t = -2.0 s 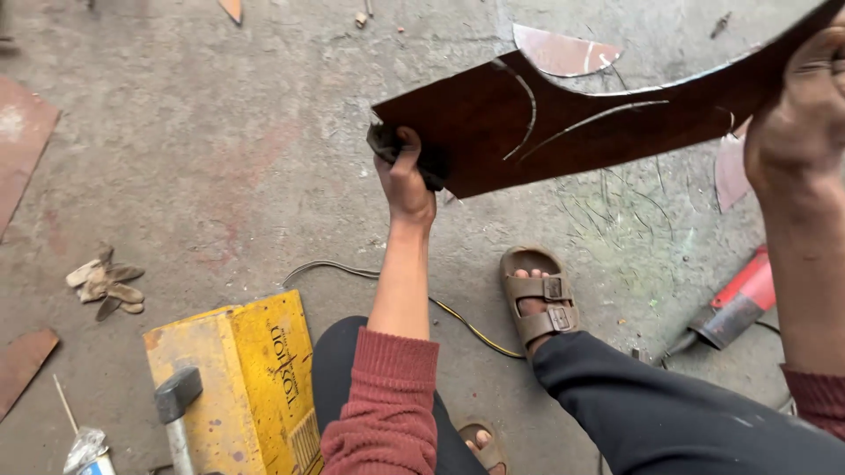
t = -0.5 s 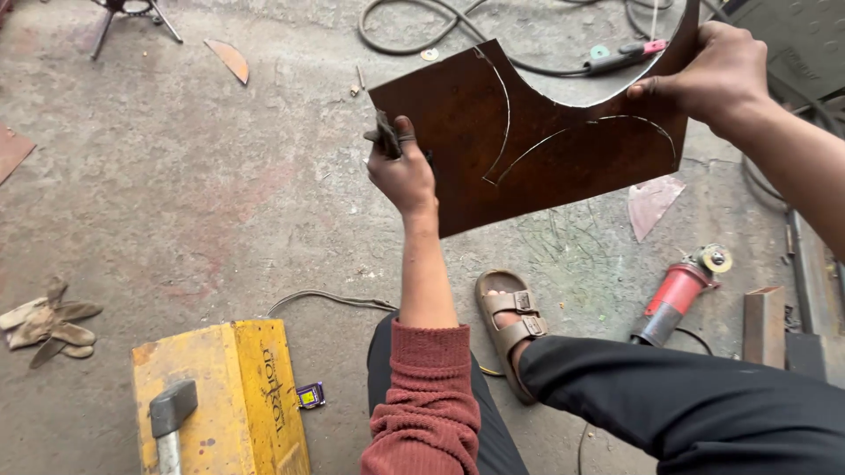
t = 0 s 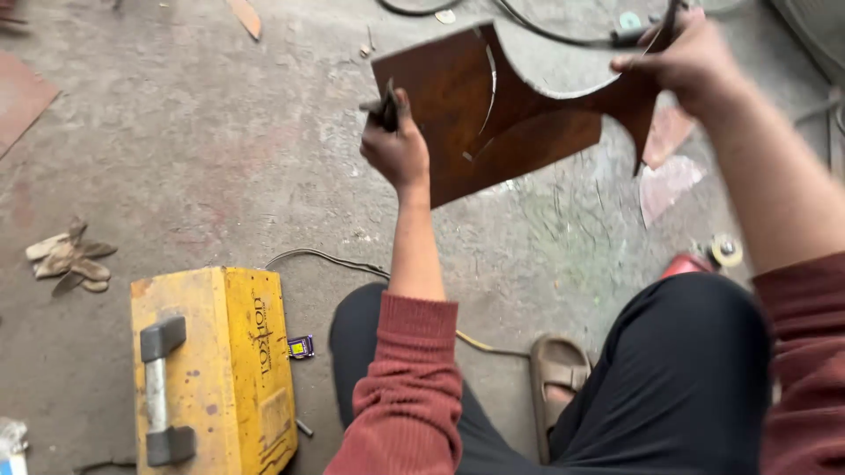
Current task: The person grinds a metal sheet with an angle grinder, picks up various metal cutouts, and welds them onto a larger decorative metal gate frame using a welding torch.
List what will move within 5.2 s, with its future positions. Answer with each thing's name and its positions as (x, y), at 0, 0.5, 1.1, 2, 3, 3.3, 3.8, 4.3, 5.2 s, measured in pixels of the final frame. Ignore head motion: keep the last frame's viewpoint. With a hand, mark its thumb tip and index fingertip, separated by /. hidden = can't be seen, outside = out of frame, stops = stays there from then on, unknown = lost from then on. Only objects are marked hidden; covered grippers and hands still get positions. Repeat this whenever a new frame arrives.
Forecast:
hourglass-shaped rusty metal cutout: (576, 103) (481, 146) (521, 133) (478, 163) (537, 147) (531, 122) (532, 112) (539, 142) (670, 52)
rusty sheet offcut with two rounded lobes: (462, 139) (409, 197) (430, 187) (386, 176) (434, 223) (420, 198) (413, 182) (435, 208) (501, 198)
dark crumpled work glove: (384, 111) (349, 181) (348, 181) (356, 175) (333, 204) (313, 205) (316, 192) (355, 193) (460, 222)
left hand: (405, 93)/(403, 109) (376, 181)/(356, 188) (361, 158)/(367, 180) (353, 190)/(350, 177) (345, 190)/(336, 193) (327, 177)/(323, 184) (335, 172)/(332, 177) (367, 179)/(359, 188) (458, 193)/(431, 184)
right hand: (616, 68)/(634, 43) (516, 119)/(520, 92) (577, 90)/(581, 84) (536, 133)/(543, 123) (624, 72)/(617, 69) (648, 45)/(645, 51) (645, 36)/(637, 43) (612, 66)/(607, 69) (742, 3)/(716, 7)

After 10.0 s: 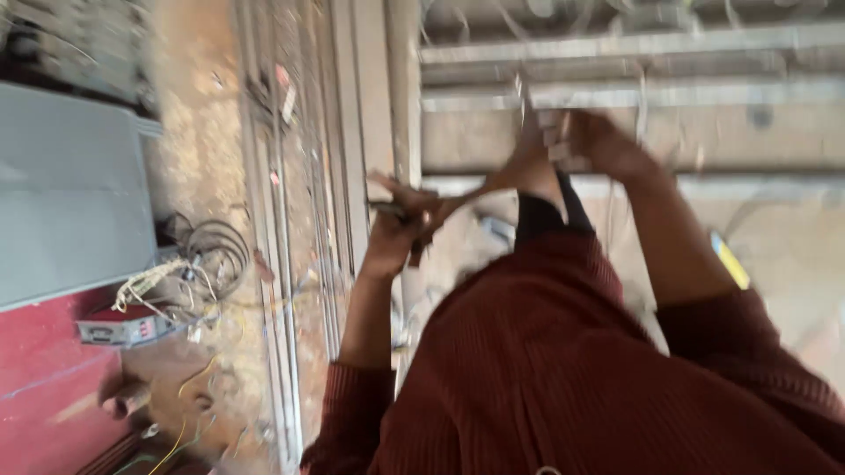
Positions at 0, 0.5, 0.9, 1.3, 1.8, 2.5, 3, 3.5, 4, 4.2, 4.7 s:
hourglass-shaped rusty metal cutout: (475, 194) outside outside outside outside outside outside outside outside stops
dark crumpled work glove: (400, 211) outside (404, 100) (395, 100) (433, 21) (450, 0) outside outside outside outside outside
left hand: (428, 218)/(432, 200) outside (411, 87)/(402, 83) (401, 93)/(404, 95) (431, 26)/(429, 27) (447, 6)/outside outside outside outside outside outside
right hand: (558, 129)/(544, 123) outside outside outside outside outside outside outside outside outside outside

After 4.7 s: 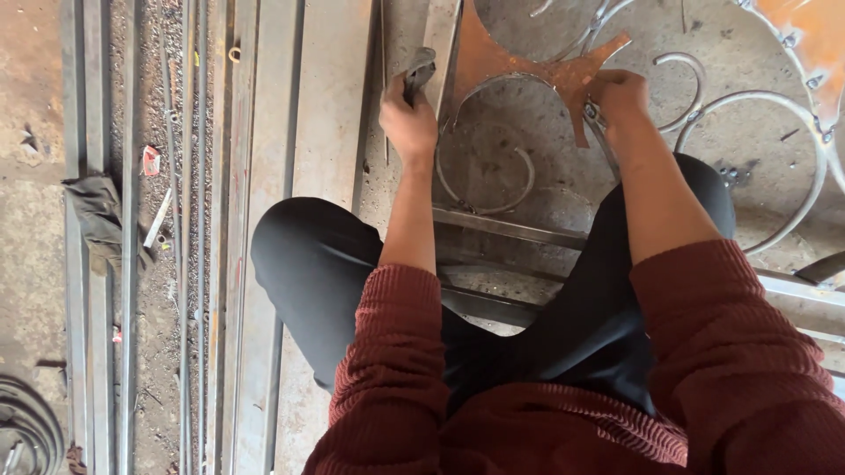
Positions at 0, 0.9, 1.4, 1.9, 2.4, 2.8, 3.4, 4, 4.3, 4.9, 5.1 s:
hourglass-shaped rusty metal cutout: (535, 67) (555, 30) (557, 12) (556, 94) (554, 100) (536, 100) (524, 114) (526, 128) (542, 106) (518, 65) (526, 74)
dark crumpled work glove: (419, 73) (434, 108) (442, 94) (458, 115) (456, 117) (435, 43) (435, 75) (423, 84) (404, 78) (388, 84) (403, 83)
left hand: (414, 93)/(408, 73) (404, 46)/(446, 69) (466, 95)/(470, 84) (477, 132)/(465, 123) (468, 116)/(454, 114) (439, 50)/(435, 58) (429, 57)/(432, 80) (431, 68)/(432, 84) (394, 58)/(405, 66) (354, 61)/(373, 66) (371, 57)/(395, 67)
right hand: (586, 81)/(591, 78) (632, 35)/(639, 38) (749, 17)/outside (650, 63)/(644, 53) (628, 54)/(622, 57) (610, 48)/(604, 53) (586, 50)/(584, 52) (572, 64)/(573, 62) (606, 57)/(605, 57) (582, 23)/(594, 17) (590, 50)/(601, 40)

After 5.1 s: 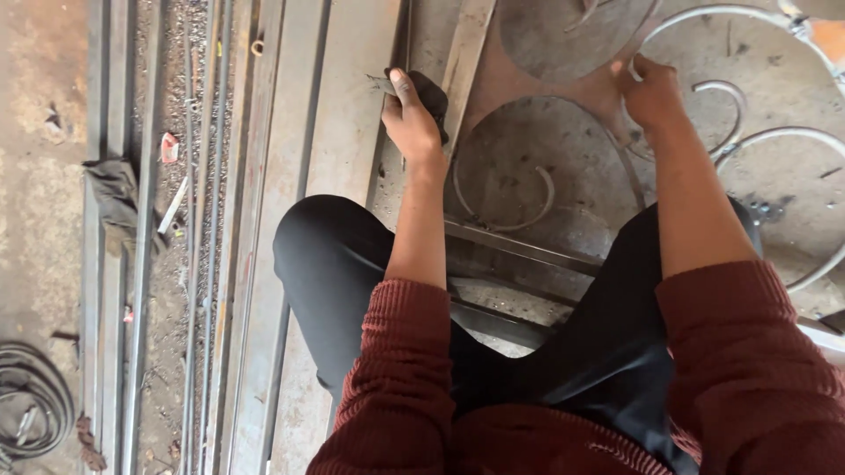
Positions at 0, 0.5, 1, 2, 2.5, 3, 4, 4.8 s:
dark crumpled work glove: (425, 96) (441, 90) (435, 87) (383, 70) (394, 69) (395, 69) (377, 84) (425, 75)
left hand: (394, 70)/(418, 78) (412, 62)/(437, 78) (407, 61)/(429, 75) (391, 79)/(384, 69) (405, 78)/(395, 66) (406, 73)/(397, 61) (388, 68)/(360, 64) (435, 75)/(423, 66)
right hand: (625, 68)/(638, 58) (593, 137)/(619, 115) (597, 129)/(617, 117) (607, 128)/(619, 117) (604, 131)/(619, 117) stops

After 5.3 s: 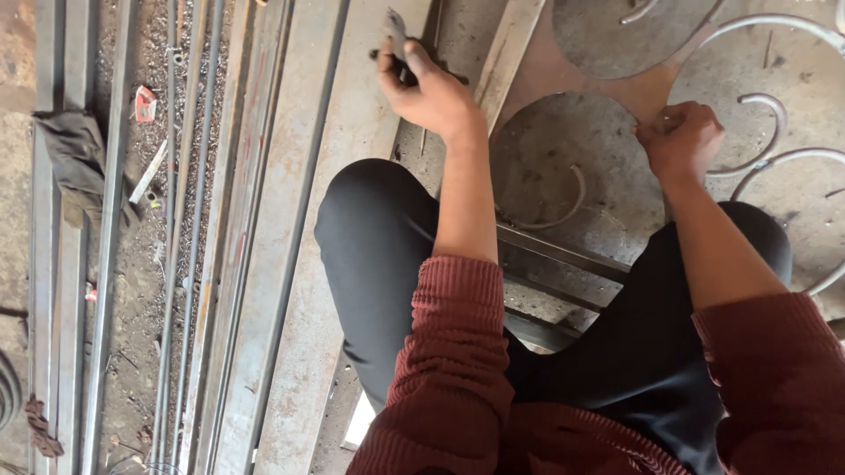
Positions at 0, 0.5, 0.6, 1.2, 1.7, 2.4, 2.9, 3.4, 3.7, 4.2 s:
dark crumpled work glove: (403, 55) (384, 59) (385, 57) (447, 33) (533, 69) (549, 76) stops
left hand: (411, 46)/(396, 37) (382, 47)/(365, 36) (384, 47)/(368, 35) (472, 41)/(459, 17) (536, 95)/(532, 76) (530, 74)/(547, 48) (527, 81)/(548, 47) (525, 79)/(547, 38) (530, 83)/(550, 42) (529, 85)/(545, 43)
right hand: (639, 133)/(666, 118) (644, 133)/(672, 118) (646, 133)/(673, 119) (644, 128)/(674, 113) (640, 127)/(667, 116) (658, 110)/(671, 105) (653, 113)/(665, 111) (655, 116)/(667, 111) (654, 116)/(671, 109) (645, 128)/(665, 115)

